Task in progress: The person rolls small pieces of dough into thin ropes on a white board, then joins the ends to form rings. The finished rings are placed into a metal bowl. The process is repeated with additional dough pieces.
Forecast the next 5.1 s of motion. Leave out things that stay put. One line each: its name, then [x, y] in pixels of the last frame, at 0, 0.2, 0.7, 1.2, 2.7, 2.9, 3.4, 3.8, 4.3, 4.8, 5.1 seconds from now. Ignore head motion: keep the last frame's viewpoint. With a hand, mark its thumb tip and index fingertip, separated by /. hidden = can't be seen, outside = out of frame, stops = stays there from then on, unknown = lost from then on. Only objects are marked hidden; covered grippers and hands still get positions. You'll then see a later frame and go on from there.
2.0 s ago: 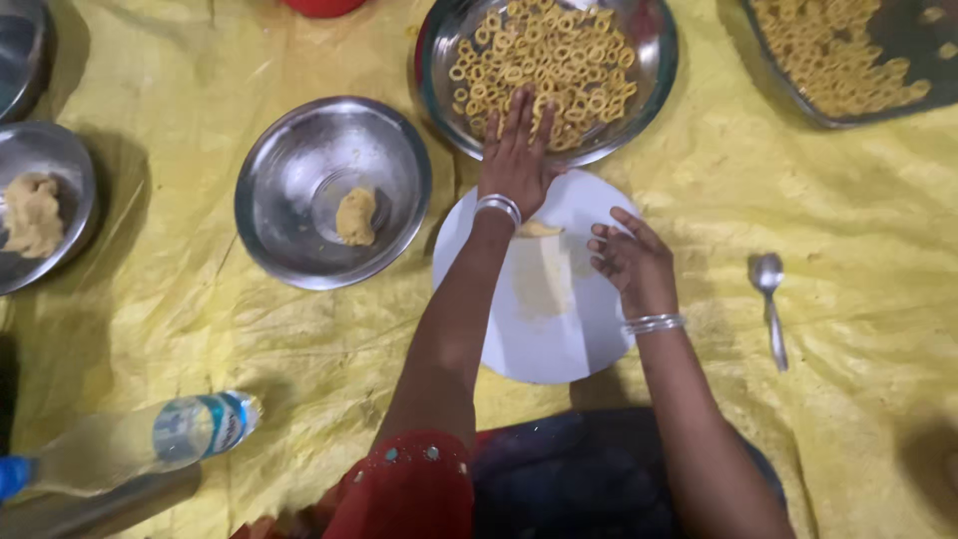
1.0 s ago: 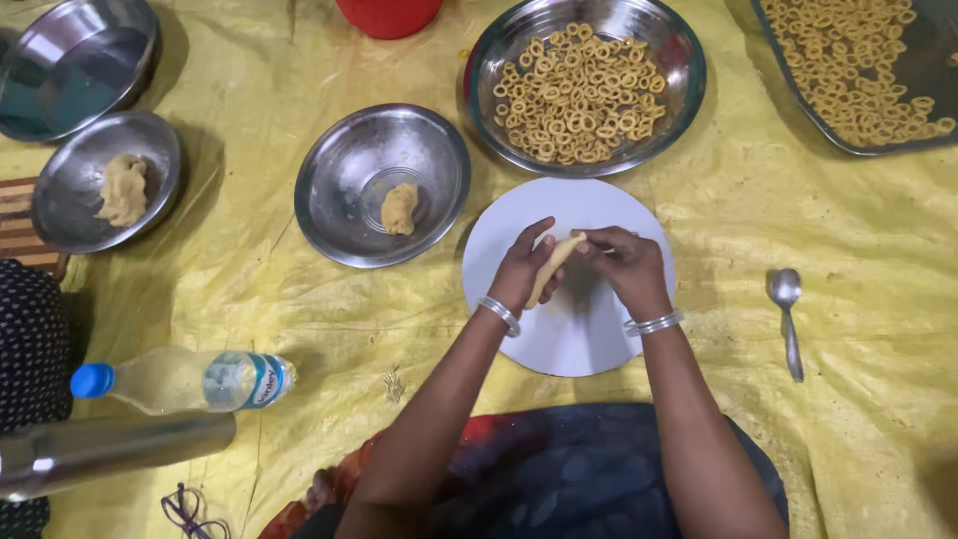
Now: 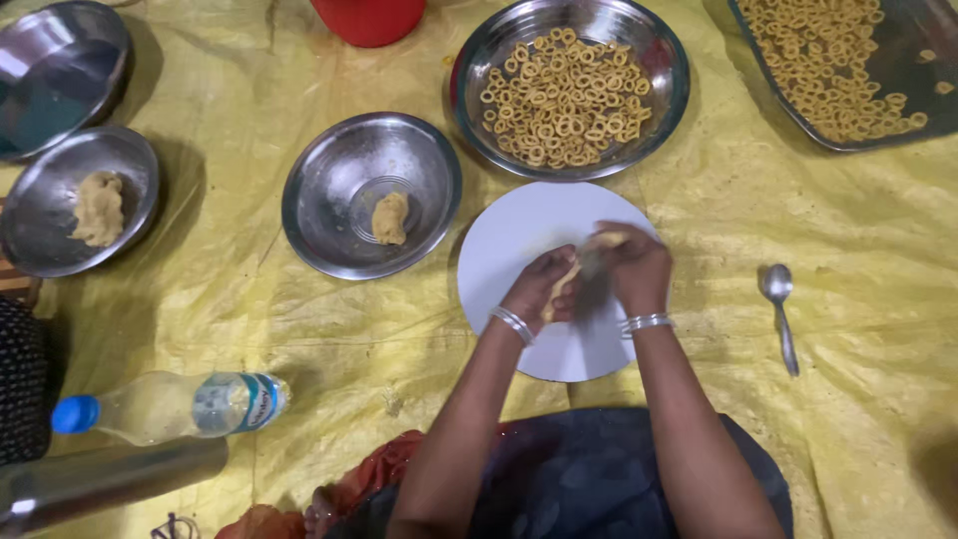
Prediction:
short thick dough piece: [560, 286] [531, 252] [534, 221] [536, 186] stops
slender dough piece: [606, 240] [659, 230] hidden hidden hidden hidden hidden hidden hidden hidden hidden
left hand: [565, 257]/[575, 256] [547, 246]/[548, 237] [546, 212]/[540, 173] [615, 246]/[612, 208] [582, 329]/[547, 284] [595, 310]/[539, 273] [546, 249]/[507, 202] [615, 333]/[562, 286] [571, 266]/[530, 213] [541, 253]/[492, 216] [573, 276]/[531, 229]
right hand: [608, 236]/[612, 221] [635, 229]/[643, 213] [575, 248]/[575, 228] [653, 221]/[671, 200] [652, 233]/[666, 215] [649, 237]/[665, 217] [648, 235]/[659, 219] [643, 239]/[651, 228] [645, 236]/[649, 229] stops

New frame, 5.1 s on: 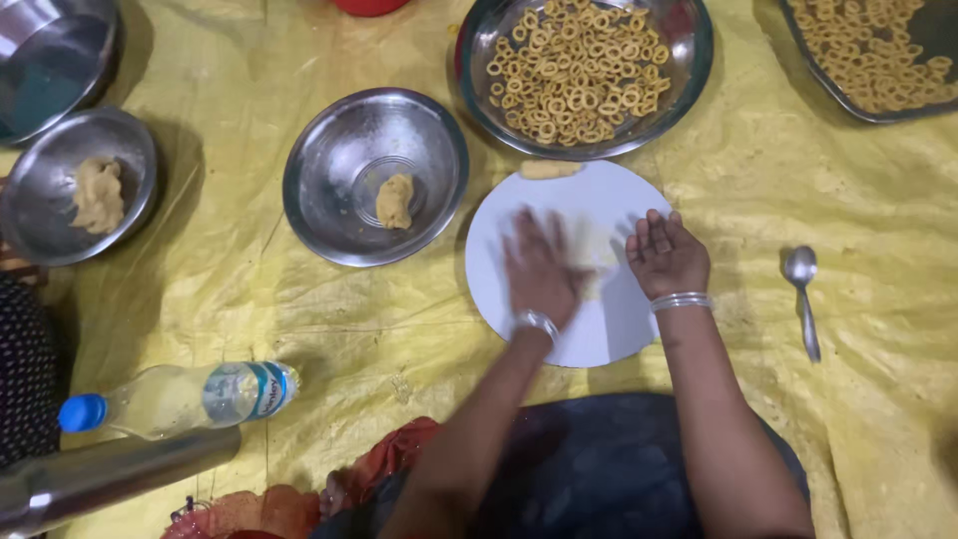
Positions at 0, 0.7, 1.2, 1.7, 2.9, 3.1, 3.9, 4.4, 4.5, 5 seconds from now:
left hand: [588, 263]/[545, 213] [523, 203]/[472, 169] [633, 301]/[587, 252] [548, 230]/[500, 181] outside outside outside outside outside outside
right hand: [673, 216]/[665, 214] [677, 220]/[663, 216] [674, 222]/[664, 215] [678, 220]/[665, 216] [522, 528]/[492, 499] [539, 394]/[551, 383] [545, 464]/[555, 451] [544, 479]/[549, 461] [541, 486]/[544, 467] [504, 508]/[503, 487]

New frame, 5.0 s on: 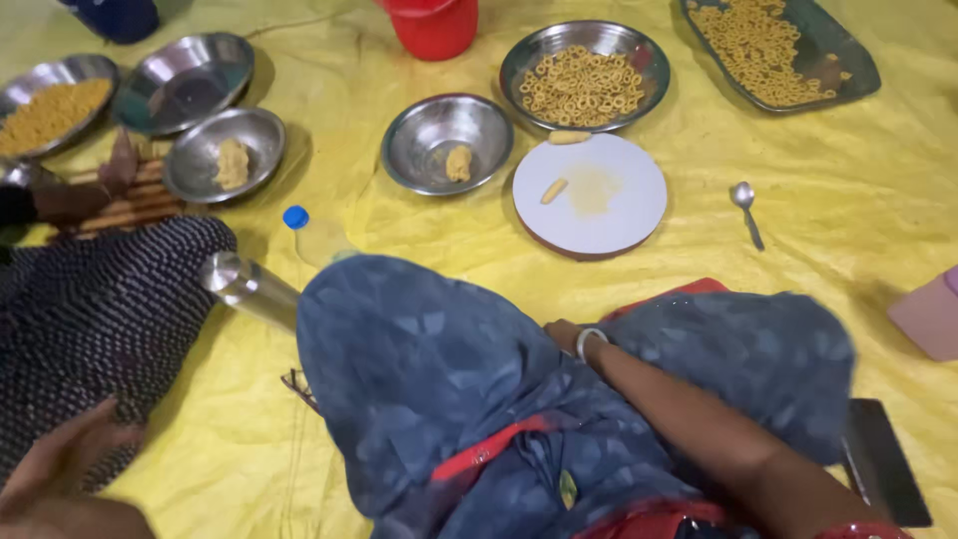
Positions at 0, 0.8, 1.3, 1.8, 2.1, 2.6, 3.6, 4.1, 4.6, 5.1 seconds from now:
round white board: [590, 193] [590, 193] [590, 193] [579, 179] [580, 183] [584, 193] [571, 174] stops
slender dough piece: [554, 190] [554, 190] [554, 190] [554, 190] [554, 190] [582, 189] [608, 217] [604, 203] [616, 187] [596, 213]
left hand: [90, 452]/[163, 354] [262, 267]/[326, 239] [362, 171]/[407, 179] [529, 190]/[518, 192] [529, 211]/[508, 189] [534, 227]/[508, 218] [519, 208]/[518, 199] stops
right hand: [543, 361]/[540, 353] [534, 362]/[525, 349] [539, 343]/[528, 326] [605, 236]/[601, 226] [578, 196]/[558, 183] [578, 187]/[577, 181] [561, 239]/[576, 195] [552, 215]/[571, 170] [559, 165]/[587, 131] [548, 244]/[565, 199]

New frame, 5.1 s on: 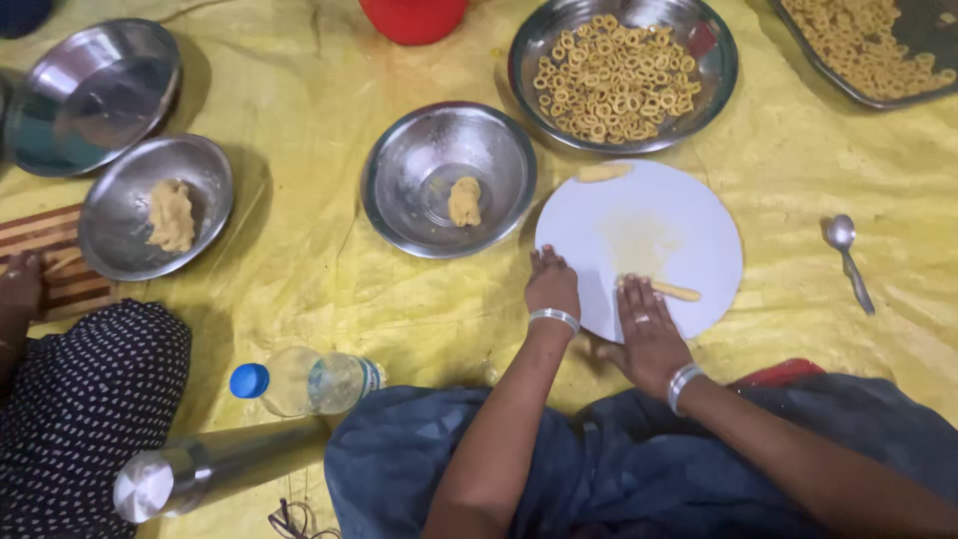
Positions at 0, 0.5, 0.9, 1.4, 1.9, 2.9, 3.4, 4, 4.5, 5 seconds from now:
slender dough piece: [662, 287] [666, 274] [679, 250] [675, 273] [671, 285] [643, 230] [638, 235] [621, 251] [642, 312] [624, 230]
right hand: [604, 341]/[626, 279] [589, 314]/[619, 255] [597, 238]/[635, 194] [600, 281]/[616, 229] [605, 311]/[616, 252] [641, 223]/[685, 170] [632, 235]/[670, 181] [614, 260]/[645, 202] [583, 322]/[602, 265] [618, 231]/[658, 186]

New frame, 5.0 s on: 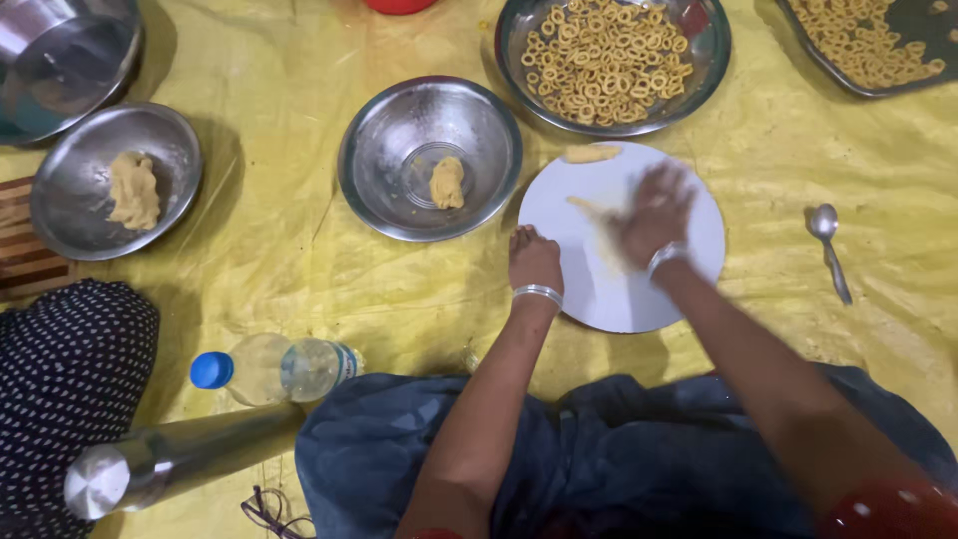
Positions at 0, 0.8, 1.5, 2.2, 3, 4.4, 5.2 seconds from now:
slender dough piece: [614, 219] [621, 214] [622, 210] [616, 244] [626, 240] [615, 206] [625, 211]
left hand: [544, 256]/[542, 248] [539, 261]/[537, 249] [539, 272]/[527, 238] [543, 271]/[521, 229] [539, 263]/[519, 220] [537, 269]/[519, 220] [541, 280]/[515, 217]
right hand: [608, 220]/[649, 174] [631, 204]/[686, 162] [630, 190]/[682, 150] [616, 254]/[657, 206] [572, 277]/[596, 220] [613, 201]/[655, 160] [653, 195]/[697, 153]

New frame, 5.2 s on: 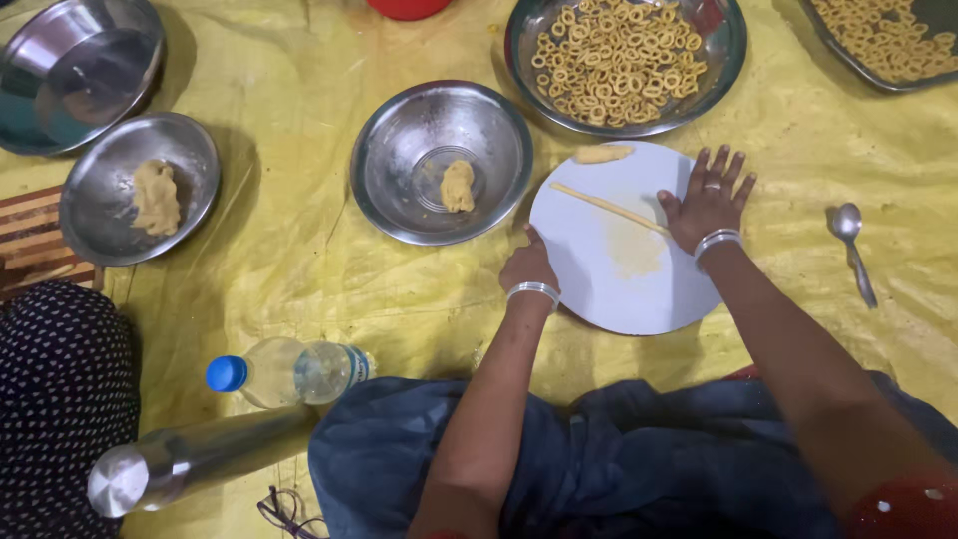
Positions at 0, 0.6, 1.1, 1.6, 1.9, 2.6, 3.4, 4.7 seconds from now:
slender dough piece: [632, 216] [617, 253] [638, 247] [656, 240] [684, 239] [684, 232] [678, 248] [705, 259]
left hand: [548, 285]/[521, 223] [531, 251]/[531, 232] [557, 257]/[559, 223] [599, 262]/[590, 220] [670, 228]/[634, 167] [679, 214]/[639, 168] [664, 220]/[630, 167] [574, 312]/[554, 244]
right hand: [660, 199]/[705, 157] [686, 277]/[690, 255] [721, 263]/[721, 259] [743, 209]/[746, 191] [772, 197]/[771, 184] [742, 206]/[741, 189] [738, 209]/[738, 194] [615, 274]/[646, 221]

